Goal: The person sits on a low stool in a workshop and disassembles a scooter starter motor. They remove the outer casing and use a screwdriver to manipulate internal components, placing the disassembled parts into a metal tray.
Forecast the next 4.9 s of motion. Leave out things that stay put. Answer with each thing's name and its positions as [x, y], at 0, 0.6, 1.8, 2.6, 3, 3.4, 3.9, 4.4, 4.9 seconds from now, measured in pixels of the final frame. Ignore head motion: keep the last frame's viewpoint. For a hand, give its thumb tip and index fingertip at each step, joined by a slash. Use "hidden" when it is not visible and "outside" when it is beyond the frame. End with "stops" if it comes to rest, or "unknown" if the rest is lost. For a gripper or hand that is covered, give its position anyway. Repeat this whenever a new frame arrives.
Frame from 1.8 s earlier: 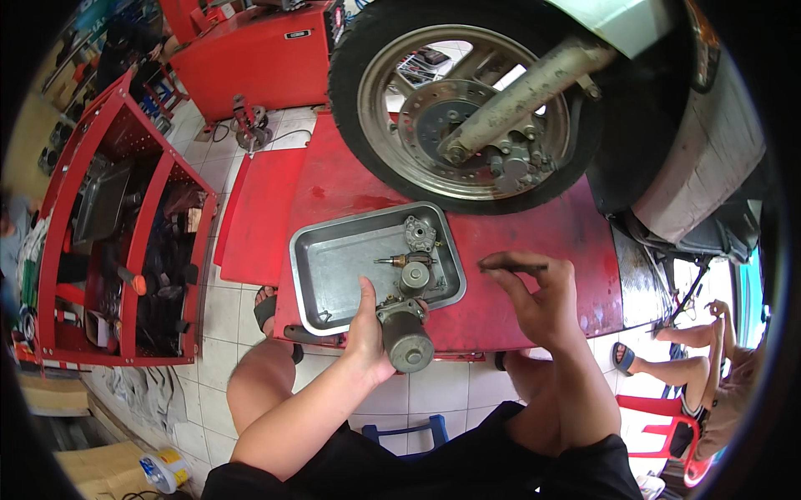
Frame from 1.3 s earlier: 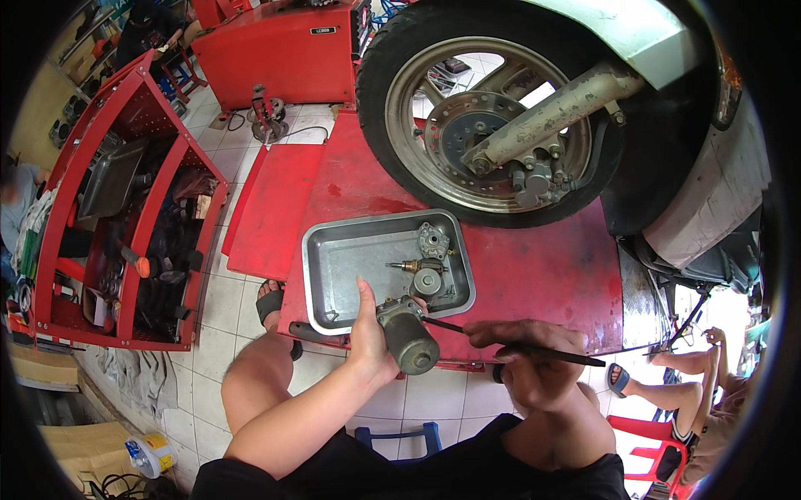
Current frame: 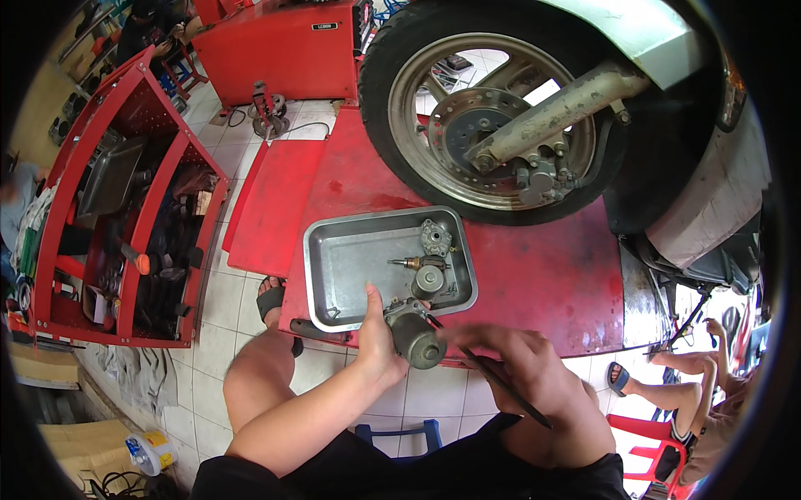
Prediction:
long black screwdriver: [488, 371] [505, 340] [499, 350] [495, 334] [483, 353] [488, 349] [487, 349] [483, 363] [479, 362]
right hand: [465, 362]/[463, 334] [477, 357]/[490, 331] [466, 358]/[473, 335] [465, 345]/[465, 323] [470, 351]/[469, 336] [459, 354]/[467, 331] [458, 349]/[472, 332] [455, 367]/[461, 354] [458, 364]/[460, 344]

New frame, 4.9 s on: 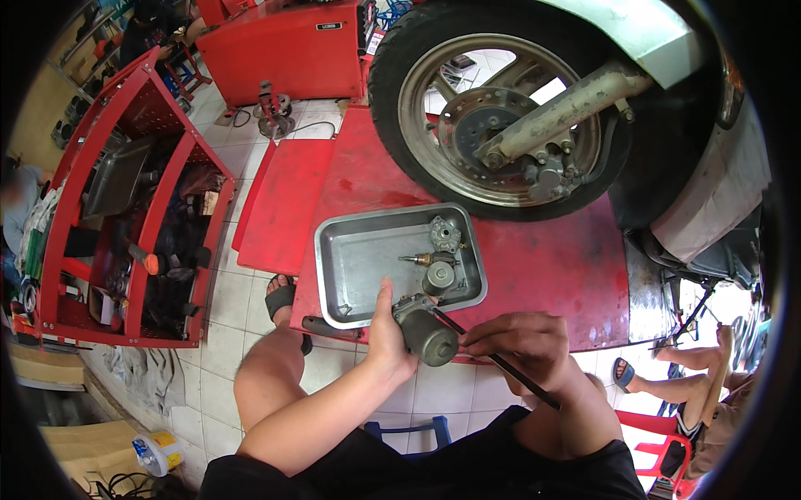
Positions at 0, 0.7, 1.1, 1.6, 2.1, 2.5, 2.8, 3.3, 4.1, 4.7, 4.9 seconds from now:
grey cylindrical starter motor: [425, 334] [417, 331] [378, 309] [388, 305] [407, 313] [428, 320] [412, 312] [362, 281] [289, 240] [274, 231] [293, 233]
long black screwdriver: [496, 357] [488, 338] hidden hidden hidden [514, 337] [489, 348] [491, 306] [490, 257] [348, 278] [363, 276]
left hand: [382, 281]/[424, 292] [374, 276]/[416, 289] [358, 273]/[398, 275] [368, 264]/[409, 274] [391, 261]/[431, 270] [388, 263]/[433, 284] [364, 256]/[417, 277] [337, 242]/[372, 248] [245, 229]/[288, 216] [224, 230]/[267, 208] [224, 224]/[281, 204]
right hand: [474, 360]/[478, 341] [471, 355]/[476, 334] [438, 328]/[452, 319] [446, 330]/[455, 329] [454, 327]/[458, 310] [489, 340]/[489, 322] [471, 354]/[466, 334] [424, 314]/[428, 297] [480, 268]/[477, 282] [353, 296]/[359, 289] [366, 296]/[371, 282]

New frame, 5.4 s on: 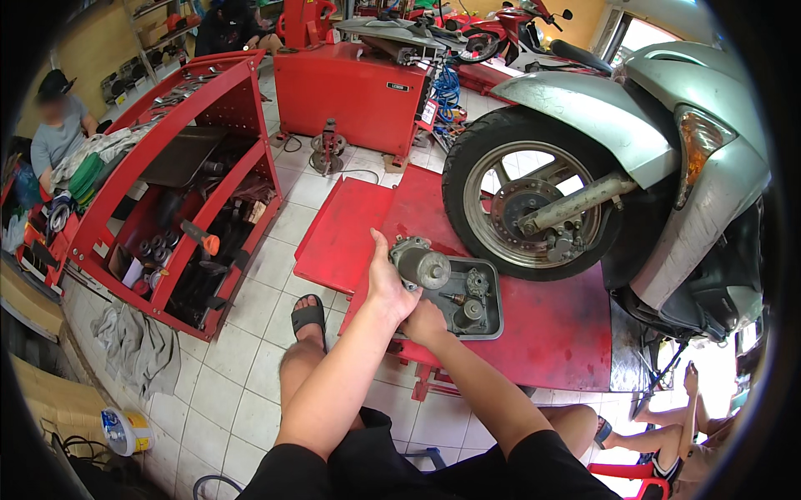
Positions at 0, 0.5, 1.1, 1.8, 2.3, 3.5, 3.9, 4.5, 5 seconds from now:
grey cylindrical starter motor: [422, 265] [401, 263] [402, 263] [409, 265] [414, 266] [478, 339] [477, 340] [477, 342] [474, 348]
left hand: [370, 231]/[420, 239] [360, 229]/[410, 233] [357, 229]/[409, 234] [364, 231]/[412, 236] [370, 227]/[416, 238] [477, 301]/[482, 318] [475, 303]/[481, 321] stops
right hand: [399, 320]/[407, 313] [394, 327]/[397, 314] [396, 332]/[401, 320] [409, 326]/[410, 313] [405, 303]/[412, 297] [498, 342]/[501, 334] [495, 341]/[498, 330] [489, 343]/[497, 336] [488, 342]/[494, 331]

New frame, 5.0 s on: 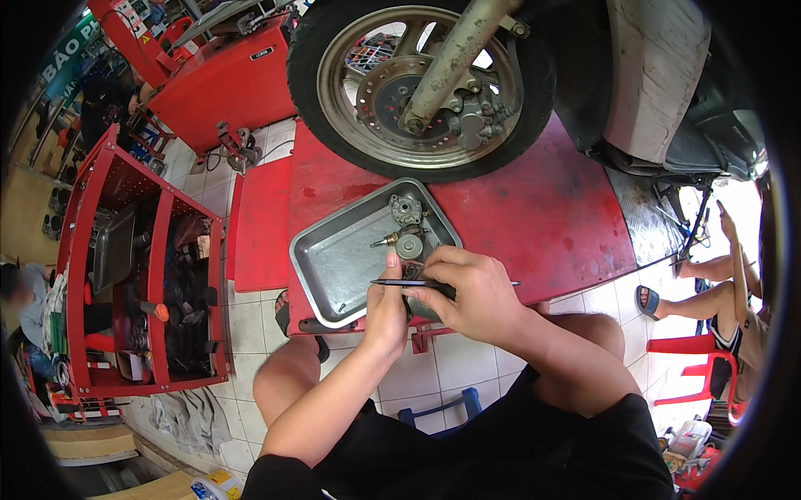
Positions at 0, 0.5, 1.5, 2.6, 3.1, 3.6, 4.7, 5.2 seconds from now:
grey cylindrical starter motor: [419, 300] [420, 300] [423, 304] [432, 309] stops
long black screwdriver: [441, 284] [442, 282] [443, 287] [483, 288] [478, 302] [471, 280] [472, 273] [471, 293]
left hand: [386, 254]/[423, 268] [388, 256]/[425, 271] [392, 259]/[426, 268] [400, 271]/[429, 275] [398, 272]/[425, 275] [404, 276]/[429, 286] stops
right hand: [419, 297]/[426, 278] [419, 298]/[430, 282] [423, 301]/[431, 285] [499, 287]/[492, 285] [475, 300]/[478, 287] [455, 288]/[446, 263] [464, 289]/[458, 241] [451, 294]/[449, 249]

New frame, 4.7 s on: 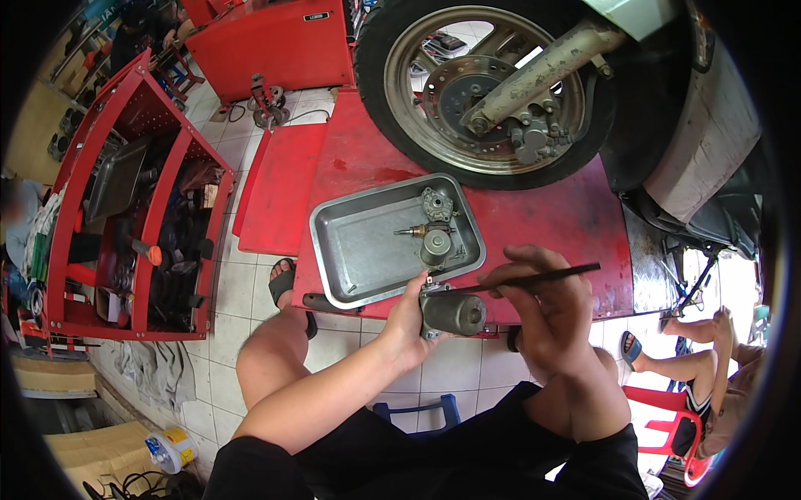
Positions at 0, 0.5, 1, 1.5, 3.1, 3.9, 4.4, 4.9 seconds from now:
grey cylindrical starter motor: [452, 311] [448, 312] [449, 312] [449, 310] [454, 300] [259, 200] [319, 207] [394, 244]
long black screwdriver: [516, 281] [511, 300] [511, 290] [510, 287] [520, 277] [366, 271] [387, 259] [459, 271]
left hand: [425, 271]/[446, 284] [421, 271]/[443, 283] [422, 271]/[444, 283] [421, 272]/[442, 282] [401, 256]/[439, 262] [224, 194]/[246, 176] [264, 180]/[303, 173] [355, 200]/[398, 209]
right hand: [502, 295]/[511, 247] [488, 298]/[501, 253] [493, 303]/[498, 261] [494, 294]/[501, 263] [513, 278]/[535, 264] [375, 285]/[368, 273] [382, 278]/[382, 263] [419, 291]/[427, 273]

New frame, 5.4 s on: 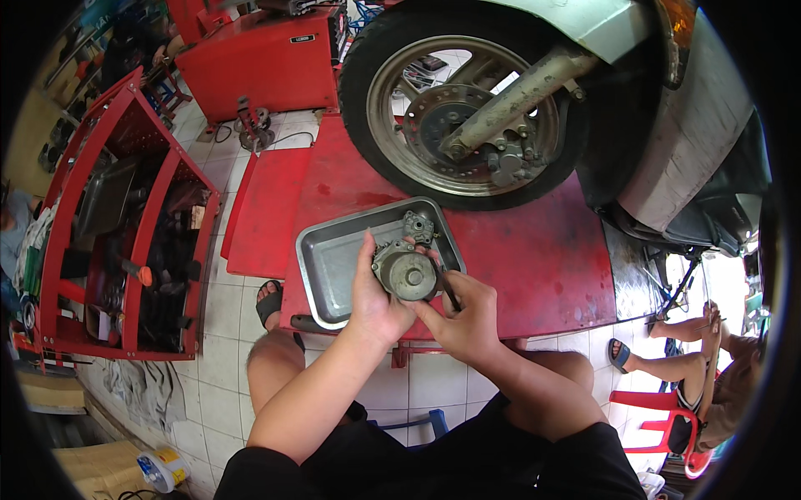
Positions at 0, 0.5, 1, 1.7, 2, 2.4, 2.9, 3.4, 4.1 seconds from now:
grey cylindrical starter motor: [407, 271] [399, 275] [401, 277] [391, 275] [381, 277] [397, 288] [401, 291] [407, 294] [409, 293]
long black screwdriver: [447, 286] [439, 289] [440, 292] [447, 275] [480, 293] [494, 308] [490, 317] [484, 305] [482, 306]
left hand: [366, 232]/[408, 241] [356, 237]/[398, 245] [358, 238]/[401, 247] [350, 247]/[389, 250] [343, 249]/[381, 252] [360, 256]/[393, 260] [363, 258]/[397, 261] [368, 262]/[401, 264] [369, 264]/[402, 263]
right hand: [413, 304]/[437, 294] [402, 309]/[427, 306] [403, 312]/[430, 313] [431, 302]/[426, 285] [482, 296]/[471, 292] [495, 311]/[479, 305] [481, 322]/[469, 315] [464, 315]/[467, 292] [475, 315]/[476, 284]

